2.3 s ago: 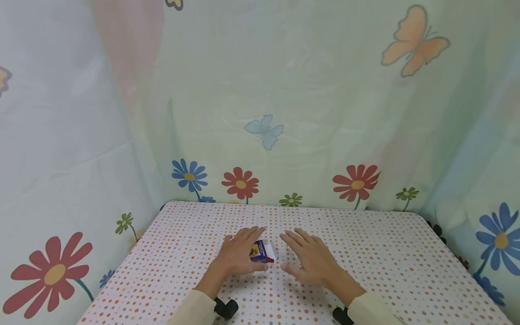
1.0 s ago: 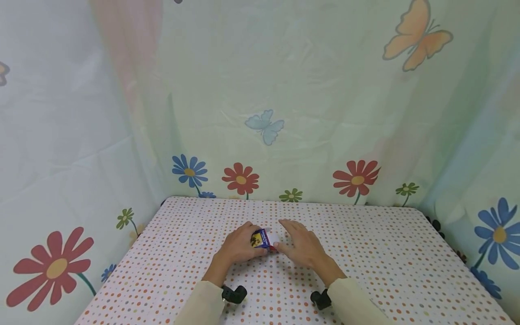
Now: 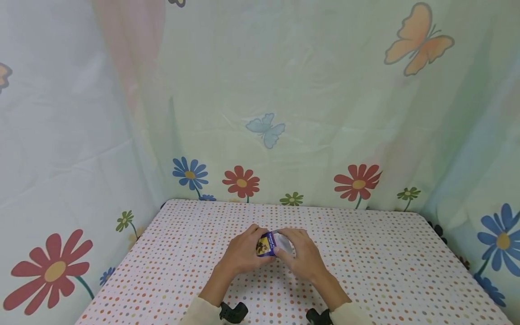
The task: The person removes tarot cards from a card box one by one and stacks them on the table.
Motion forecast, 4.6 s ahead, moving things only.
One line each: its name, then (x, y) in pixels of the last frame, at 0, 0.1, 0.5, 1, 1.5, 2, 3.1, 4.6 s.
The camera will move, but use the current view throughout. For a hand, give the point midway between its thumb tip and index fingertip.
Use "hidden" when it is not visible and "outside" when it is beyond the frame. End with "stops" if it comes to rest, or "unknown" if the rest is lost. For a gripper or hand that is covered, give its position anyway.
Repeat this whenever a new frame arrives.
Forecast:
right hand: (288, 240) (287, 240) (289, 239) (289, 240) (289, 240) (291, 243) (291, 244) (301, 240)

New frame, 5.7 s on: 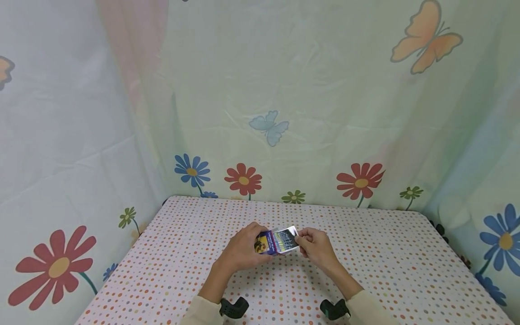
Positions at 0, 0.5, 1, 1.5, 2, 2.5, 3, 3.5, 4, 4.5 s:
right hand: (308, 238) (309, 235) (311, 231) (303, 229) stops

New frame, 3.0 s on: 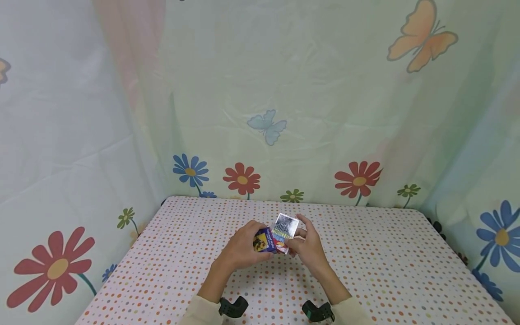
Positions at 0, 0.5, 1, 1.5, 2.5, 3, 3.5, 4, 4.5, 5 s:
tarot card with black, blue and red picture: (284, 234) (282, 232) (282, 231) (281, 232) (293, 244) (297, 249) (296, 250) (296, 250) (296, 251) (293, 256)
right hand: (302, 227) (301, 225) (301, 225) (300, 225) (311, 233) (311, 237) (313, 242) (313, 240) (311, 236) (306, 229)

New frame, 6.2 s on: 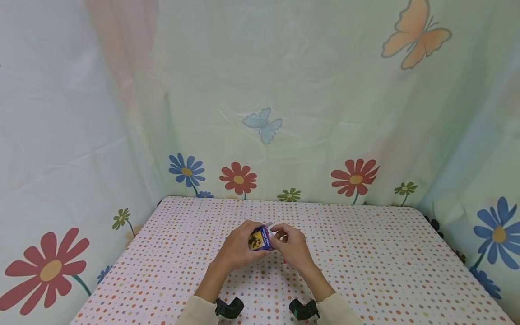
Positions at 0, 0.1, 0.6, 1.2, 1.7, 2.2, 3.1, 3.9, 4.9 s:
tarot card with dark stripes and white figure: hidden hidden hidden (270, 232) (271, 234) (273, 234) (275, 234) (279, 234) (281, 238)
right hand: (282, 236) (282, 237) (284, 240) (283, 237) (285, 236) (289, 234) (296, 231) (301, 228) (302, 223)

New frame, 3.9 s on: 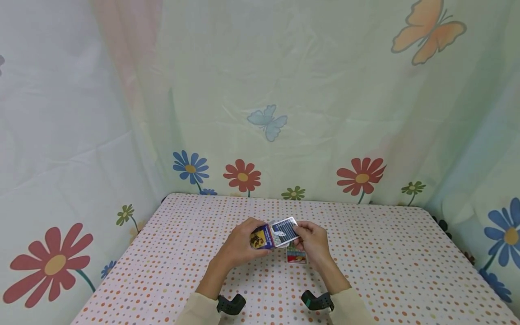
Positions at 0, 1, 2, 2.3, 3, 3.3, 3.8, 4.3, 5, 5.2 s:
tarot card with dark stripes and white figure: (284, 232) (285, 237) (283, 233) (281, 231) (282, 232) (284, 232) (290, 230) (296, 231) (299, 235) (299, 238)

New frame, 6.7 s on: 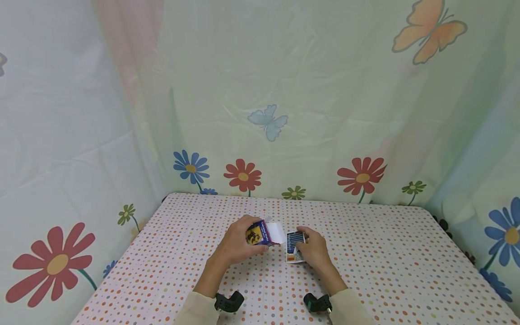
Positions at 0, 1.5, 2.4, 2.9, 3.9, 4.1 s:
right hand: (309, 236) (312, 238) (313, 238) (314, 236) (284, 231) (283, 231)

